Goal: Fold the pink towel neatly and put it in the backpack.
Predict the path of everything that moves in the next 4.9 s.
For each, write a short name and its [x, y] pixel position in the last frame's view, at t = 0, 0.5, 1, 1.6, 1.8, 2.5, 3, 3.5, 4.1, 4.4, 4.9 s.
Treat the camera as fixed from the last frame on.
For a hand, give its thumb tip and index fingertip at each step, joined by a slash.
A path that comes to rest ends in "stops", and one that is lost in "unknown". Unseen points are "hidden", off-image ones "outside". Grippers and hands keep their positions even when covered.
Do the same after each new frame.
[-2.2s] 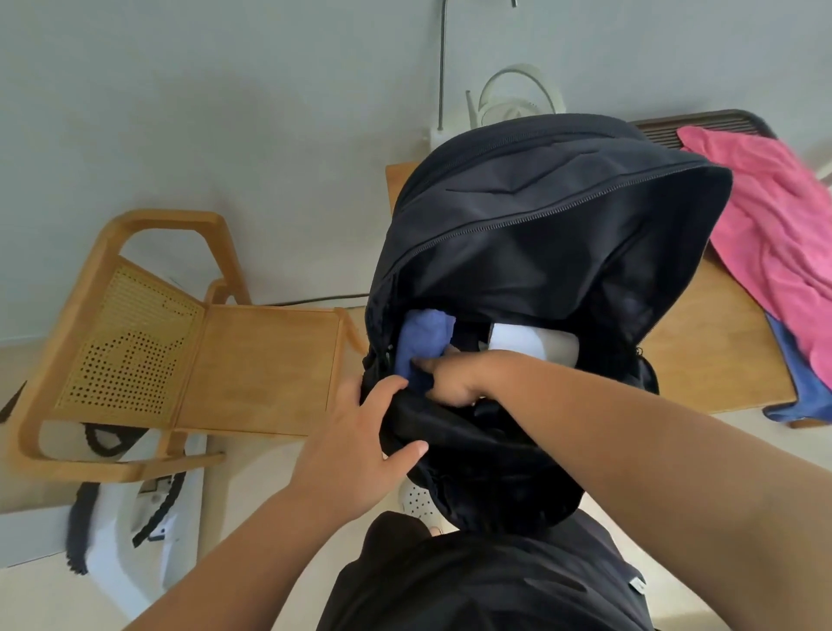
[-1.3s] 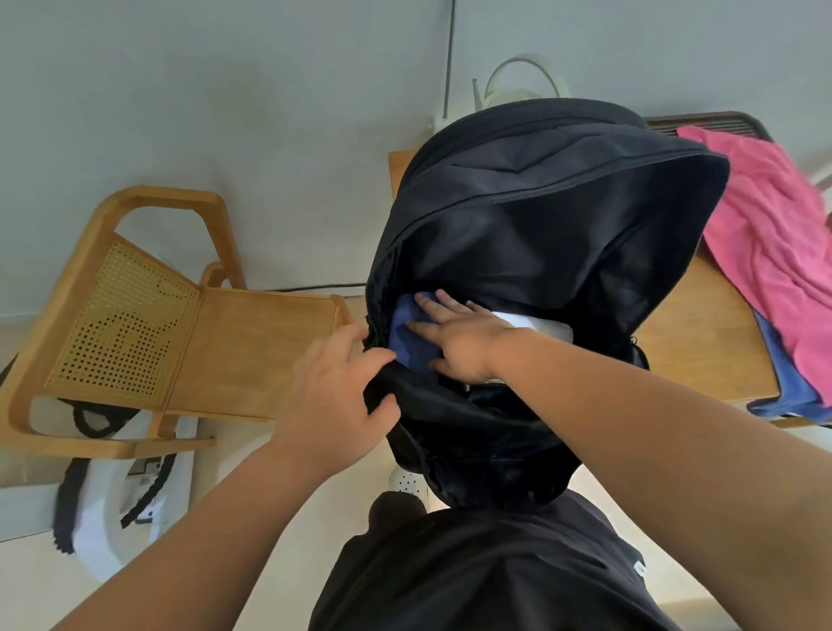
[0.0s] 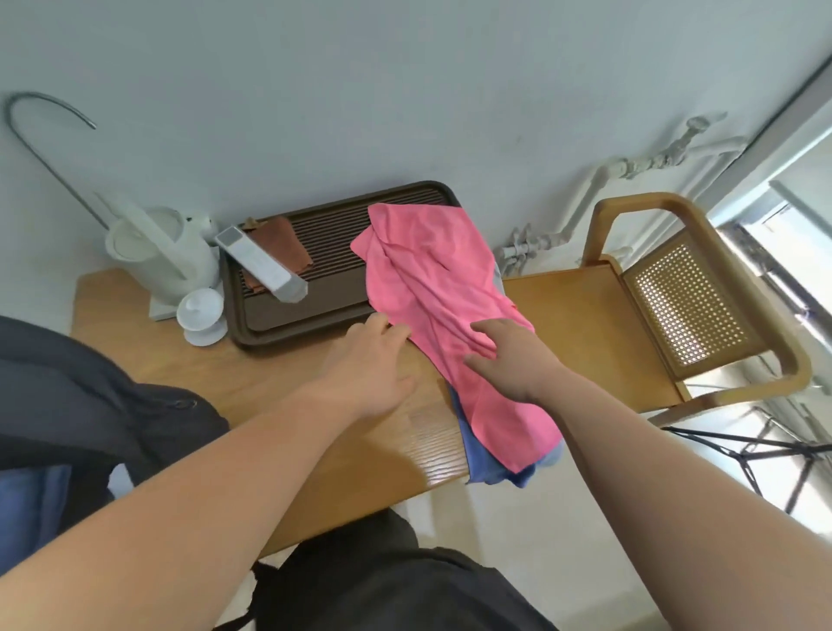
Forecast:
pink towel: [452, 319] [468, 323] [480, 307] [489, 352] [482, 348] [442, 461] [456, 405] [445, 363] [437, 353] [428, 356] [421, 355]
left hand: [416, 378]/[408, 329] [466, 306]/[463, 266] [474, 269]/[468, 271] [455, 373]/[434, 366] [431, 360]/[406, 362] [392, 414]/[370, 429] [380, 358]/[376, 370] [378, 308]/[369, 313] [377, 306]/[351, 284] [386, 394]/[349, 370] [358, 433]/[310, 427]
right hand: [467, 354]/[475, 325] [503, 328]/[512, 303] [507, 317]/[490, 292] [536, 323]/[565, 318] [526, 308]/[554, 311] [535, 387]/[553, 375] [526, 322]/[530, 320] [510, 274]/[504, 274] [504, 269]/[510, 256] [513, 343]/[516, 328] [454, 402]/[428, 379]

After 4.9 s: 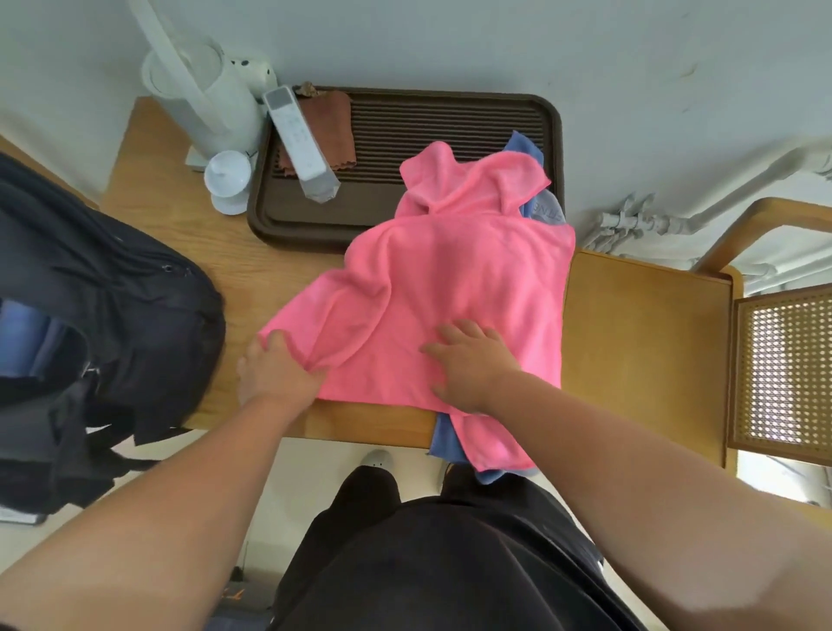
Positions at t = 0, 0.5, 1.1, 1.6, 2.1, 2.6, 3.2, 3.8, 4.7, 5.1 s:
pink towel: [429, 312] [411, 313] [421, 305] [411, 299] [414, 307] [385, 325] [299, 321] [402, 312] [429, 320] [407, 327]
left hand: [327, 368]/[285, 342] [279, 354]/[278, 371] [271, 349]/[269, 337] [303, 325]/[324, 298] [290, 342]/[284, 356] [278, 348]/[259, 360] [207, 337]/[181, 358] [347, 356]/[341, 362] [335, 362]/[317, 364] [336, 373]/[322, 375]
right hand: [434, 381]/[421, 343] [426, 381]/[428, 349] [422, 370]/[428, 343] [284, 285]/[298, 304] [311, 300]/[322, 289] [339, 247]/[337, 254] [208, 195]/[222, 212] [366, 229]/[372, 238] [351, 282]/[338, 273] [359, 255]/[351, 253]

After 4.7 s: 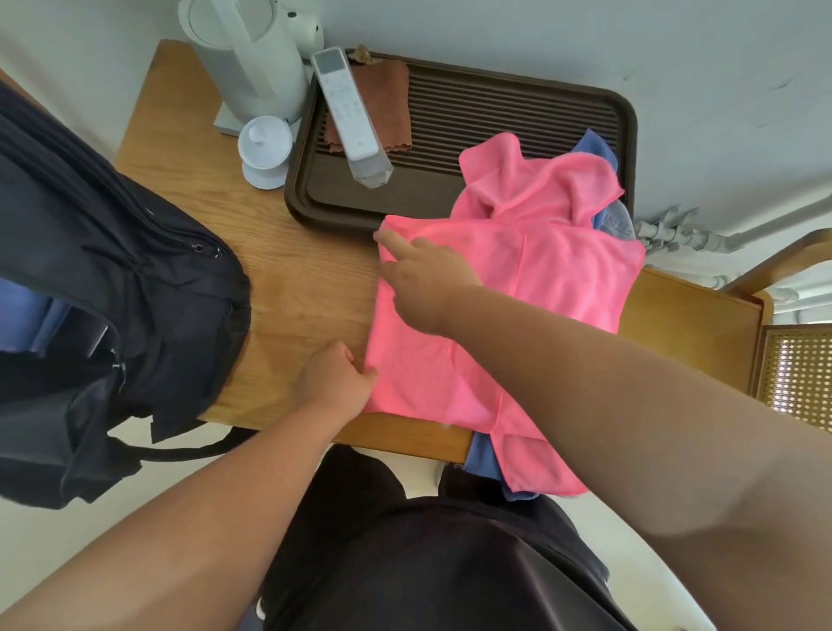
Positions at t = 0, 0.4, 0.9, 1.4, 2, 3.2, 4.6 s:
pink towel: [481, 332] [458, 338] [398, 346] [404, 350] [416, 340] [446, 338] [452, 361]
left hand: [372, 365]/[353, 365] [373, 377]/[360, 380] [282, 400]/[276, 402] [366, 398]/[349, 399] [410, 419]/[394, 397] [508, 431]/[506, 427] [388, 285]/[407, 256]
right hand: [404, 283]/[387, 270] [415, 253]/[403, 250] [338, 272]/[330, 251] [391, 308]/[397, 291] [405, 322]/[418, 282] [516, 295]/[524, 275] [545, 309]/[537, 291]

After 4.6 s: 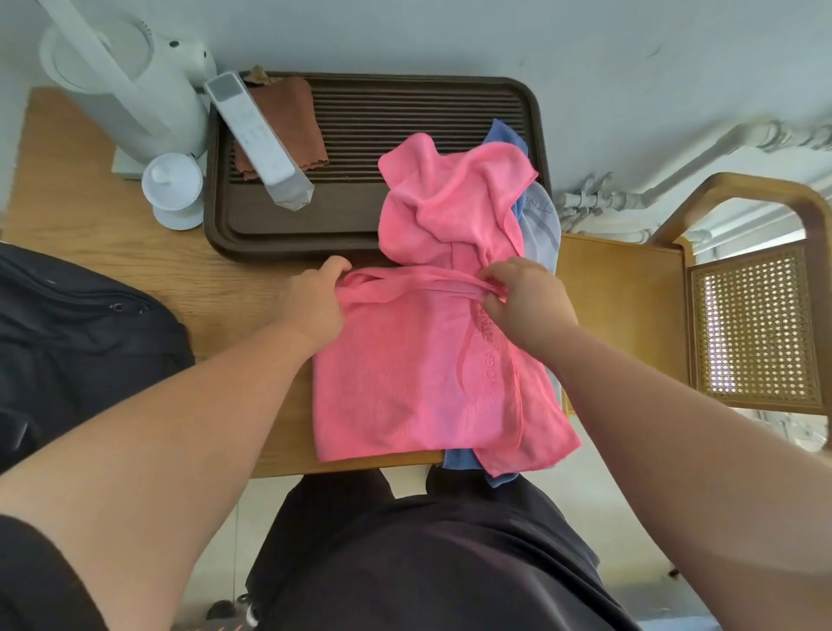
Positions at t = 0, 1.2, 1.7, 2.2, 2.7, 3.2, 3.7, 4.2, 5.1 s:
pink towel: [413, 364] [434, 450] [383, 574] [508, 600] [437, 488] [446, 380] [439, 363] [443, 375] [426, 370]
left hand: [334, 302]/[347, 270] [234, 426]/[161, 437] [195, 446]/[26, 496] [255, 556]/[169, 517] [318, 391]/[325, 395] [358, 291]/[372, 289] [330, 327]/[342, 328] [338, 375]/[336, 383] [391, 381]/[373, 318]
right hand: [491, 296]/[479, 279] [642, 360]/[646, 362] [704, 464]/[703, 477] outside/[740, 569] [586, 411]/[597, 427] [561, 296]/[554, 303] [544, 369]/[545, 363] [525, 447]/[515, 441] [437, 402]/[464, 332]

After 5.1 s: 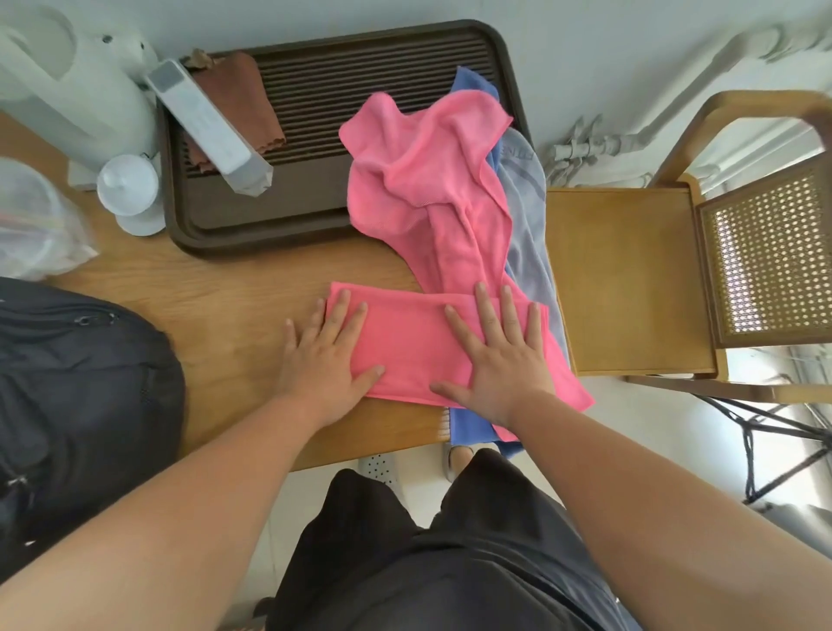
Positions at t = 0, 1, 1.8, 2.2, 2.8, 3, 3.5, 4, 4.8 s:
pink towel: [419, 346] [331, 381] [391, 362] [399, 369] [393, 372] [375, 376] [366, 380] [362, 364] [352, 378]
left hand: [383, 362]/[357, 299] [244, 377]/[241, 358] [426, 353]/[420, 337] [409, 384]/[363, 323] [386, 396]/[333, 353] [368, 395]/[333, 389] [360, 393]/[334, 313] [330, 354]/[333, 334] [326, 397]/[327, 345]
right hand: [434, 377]/[454, 301] [356, 420]/[353, 354] [439, 374]/[433, 331] [433, 379]/[443, 384] [419, 371]/[393, 337] [401, 393]/[399, 359] [385, 381]/[389, 311] [393, 333]/[376, 316] [404, 401]/[398, 386]

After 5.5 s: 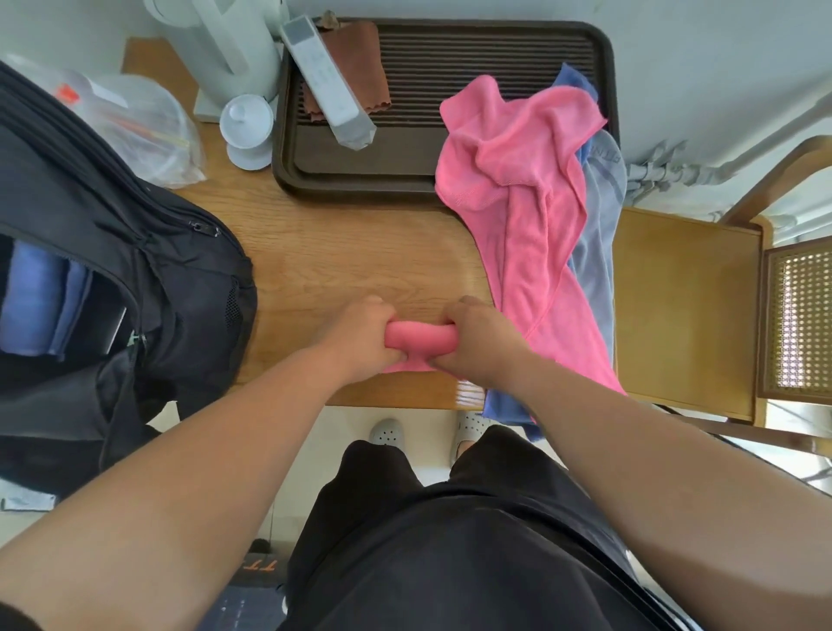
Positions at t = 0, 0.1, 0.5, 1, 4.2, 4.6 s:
pink towel: [420, 342] [431, 335] [432, 258] [266, 206] [35, 306] outside
left hand: [404, 353]/[393, 331] [408, 348]/[397, 327] [394, 252]/[372, 224] [277, 242]/[251, 195] [35, 316]/[55, 308] outside
right hand: [436, 361]/[445, 336] [456, 355]/[461, 326] [467, 251]/[466, 222] [343, 189]/[360, 141] [104, 332]/[80, 290] outside

